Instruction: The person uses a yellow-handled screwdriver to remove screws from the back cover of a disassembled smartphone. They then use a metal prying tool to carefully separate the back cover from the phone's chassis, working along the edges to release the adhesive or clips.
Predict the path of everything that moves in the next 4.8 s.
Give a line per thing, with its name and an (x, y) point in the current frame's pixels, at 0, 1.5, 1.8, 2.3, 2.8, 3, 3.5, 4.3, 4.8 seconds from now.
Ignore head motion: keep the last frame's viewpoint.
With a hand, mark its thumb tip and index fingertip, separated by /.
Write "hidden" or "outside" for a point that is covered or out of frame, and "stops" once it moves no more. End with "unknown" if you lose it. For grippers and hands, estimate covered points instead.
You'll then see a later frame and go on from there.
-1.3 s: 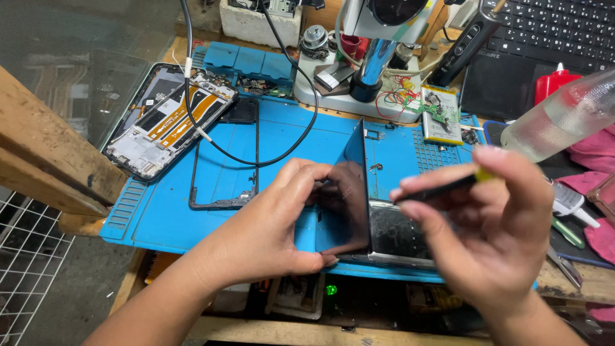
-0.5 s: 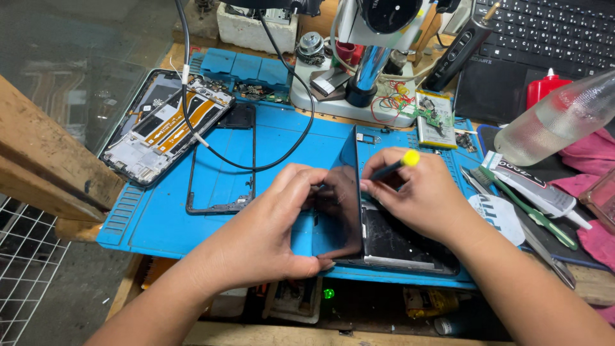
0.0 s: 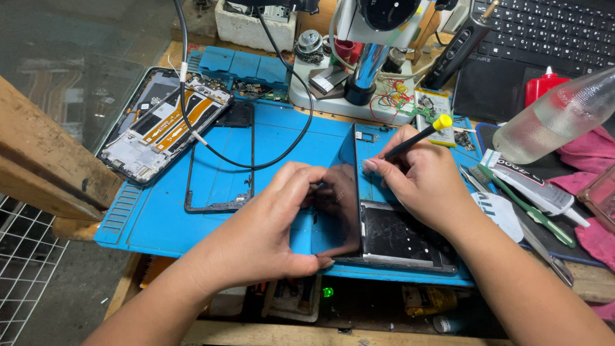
black screwdriver with yellow cap: (408, 143) (434, 126) (447, 120) (433, 157) (438, 157) (435, 160) (448, 157) (416, 241) (402, 208)
dark Oppo phone back cover: (338, 204) (335, 201) (332, 201) (330, 198) (329, 199) (328, 200) (328, 203) (337, 212) (347, 217)
left hand: (321, 262)/(328, 173) (326, 259)/(337, 178) (332, 260)/(341, 177) (332, 261)/(340, 178) (329, 262)/(336, 180) (328, 262)/(336, 183) (328, 263)/(335, 184) (316, 262)/(326, 174) (318, 265)/(330, 182)
right hand: (370, 166)/(387, 163) (377, 152)/(385, 153) (402, 130)/(384, 145) (389, 146)/(379, 149) (402, 139)/(378, 152) (403, 143)/(373, 151) (416, 126)/(381, 144) (382, 248)/(387, 245) (385, 230)/(419, 176)

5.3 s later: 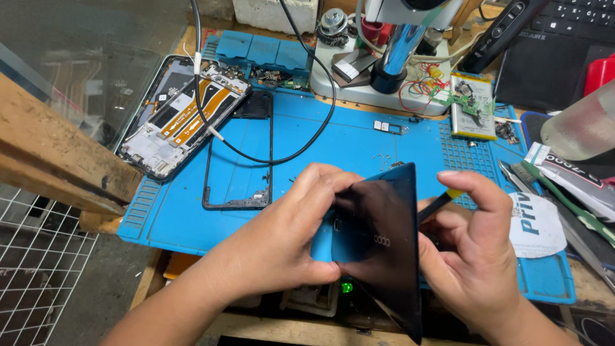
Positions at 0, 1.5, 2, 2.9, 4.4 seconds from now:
black screwdriver with yellow cap: (431, 209) (453, 248) (390, 326) (377, 277) hidden
dark Oppo phone back cover: (379, 242) (382, 219) (389, 218) (390, 217) (379, 217)
right hand: (408, 240)/(451, 177) (411, 276)/(475, 227) (368, 304)/(369, 285) (385, 287)/(374, 256) (370, 272)/(357, 251)

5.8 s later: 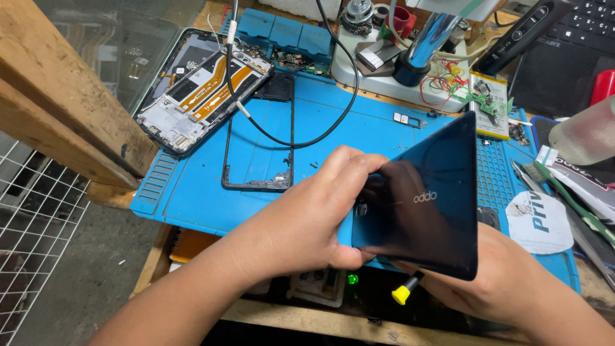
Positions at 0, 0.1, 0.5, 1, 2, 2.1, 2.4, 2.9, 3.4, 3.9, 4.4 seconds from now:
black screwdriver with yellow cap: (413, 281) (413, 281) (405, 286) (453, 294) hidden hidden hidden hidden hidden (432, 276) (431, 278)
right hand: (419, 268)/(391, 251) (418, 271)/(390, 251) (381, 260)/(375, 180) (421, 270)/(417, 246) (489, 286)/(446, 249) (484, 283)/(447, 249) (441, 260)/(434, 237) (429, 257)/(423, 233) (414, 246)/(409, 197) (400, 270)/(397, 245) (400, 264)/(394, 242)

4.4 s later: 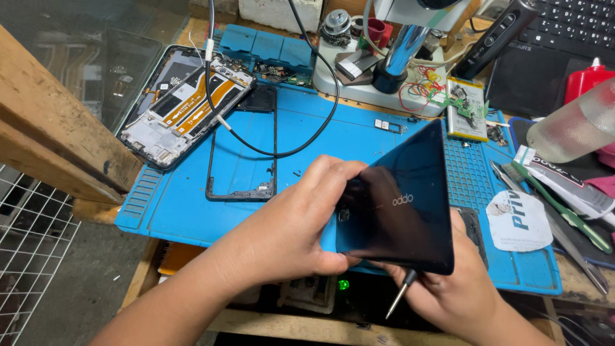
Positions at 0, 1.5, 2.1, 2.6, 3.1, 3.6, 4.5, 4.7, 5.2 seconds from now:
black screwdriver with yellow cap: (410, 277) hidden hidden hidden (482, 184) (463, 187) (465, 197) stops
dark Oppo phone back cover: (397, 203) (394, 203) (400, 203) (398, 201) (336, 158) (314, 137) (288, 142) (266, 116) (314, 137)
left hand: (348, 261)/(366, 167) (343, 262)/(363, 167) (347, 263)/(366, 167) (350, 262)/(366, 165) (365, 269)/(362, 157) (358, 275)/(358, 144) (359, 271)/(357, 152) (357, 257)/(337, 115) (358, 262)/(363, 134)
right hand: (382, 264)/(374, 243) (482, 196)/(468, 167) (442, 278)/(416, 257) (443, 278)/(410, 258) (494, 205)/(487, 177) (464, 205)/(466, 177) (363, 208)/(379, 208) (368, 221)/(389, 223) (537, 253)/(530, 264)

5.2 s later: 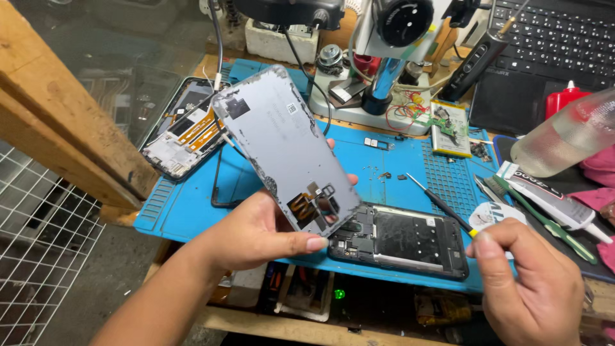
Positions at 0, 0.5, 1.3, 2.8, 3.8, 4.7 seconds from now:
dark Oppo phone back cover: (286, 151) (306, 172) (307, 203) (314, 217) (313, 222) (307, 209)
left hand: (322, 245)/(329, 148) (338, 263)/(359, 185) (327, 224)/(344, 222) (338, 236)/(344, 239) (336, 237)/(342, 232) (331, 229)/(341, 226)
right hand: (481, 239)/(478, 250) (411, 284)/(410, 264) (394, 272)/(377, 251) (396, 269)/(385, 249) (394, 259)/(400, 255) (405, 266)/(388, 245)

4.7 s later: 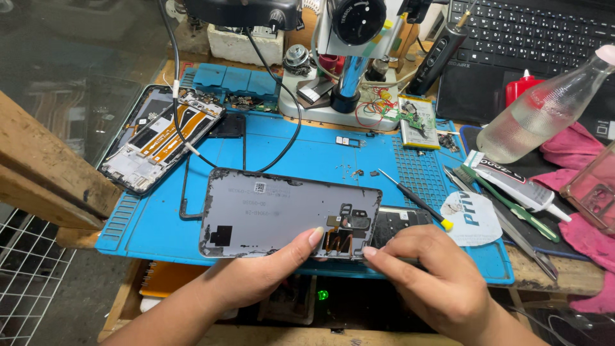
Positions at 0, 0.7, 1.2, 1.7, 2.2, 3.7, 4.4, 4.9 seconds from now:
dark Oppo phone back cover: (290, 215) (297, 240) (303, 251) (291, 221) (277, 205) (357, 200) (343, 198) (344, 194)
small metal prying blade: hidden hidden hidden hidden hidden (424, 205) (431, 137) (411, 129)
left hand: (315, 236)/(326, 231) (320, 265)/(326, 252) (327, 273)/(334, 261) (313, 244)/(327, 235) (298, 229)/(310, 213) (262, 243)/(308, 194) (316, 231)/(323, 212) (313, 228)/(321, 203)
right hand: (391, 271)/(373, 251) (369, 301)/(360, 273) (381, 313)/(374, 299) outside/(430, 344) (600, 342)/outside (450, 206)/(463, 164) (433, 157)/(435, 147) (421, 149)/(438, 151)

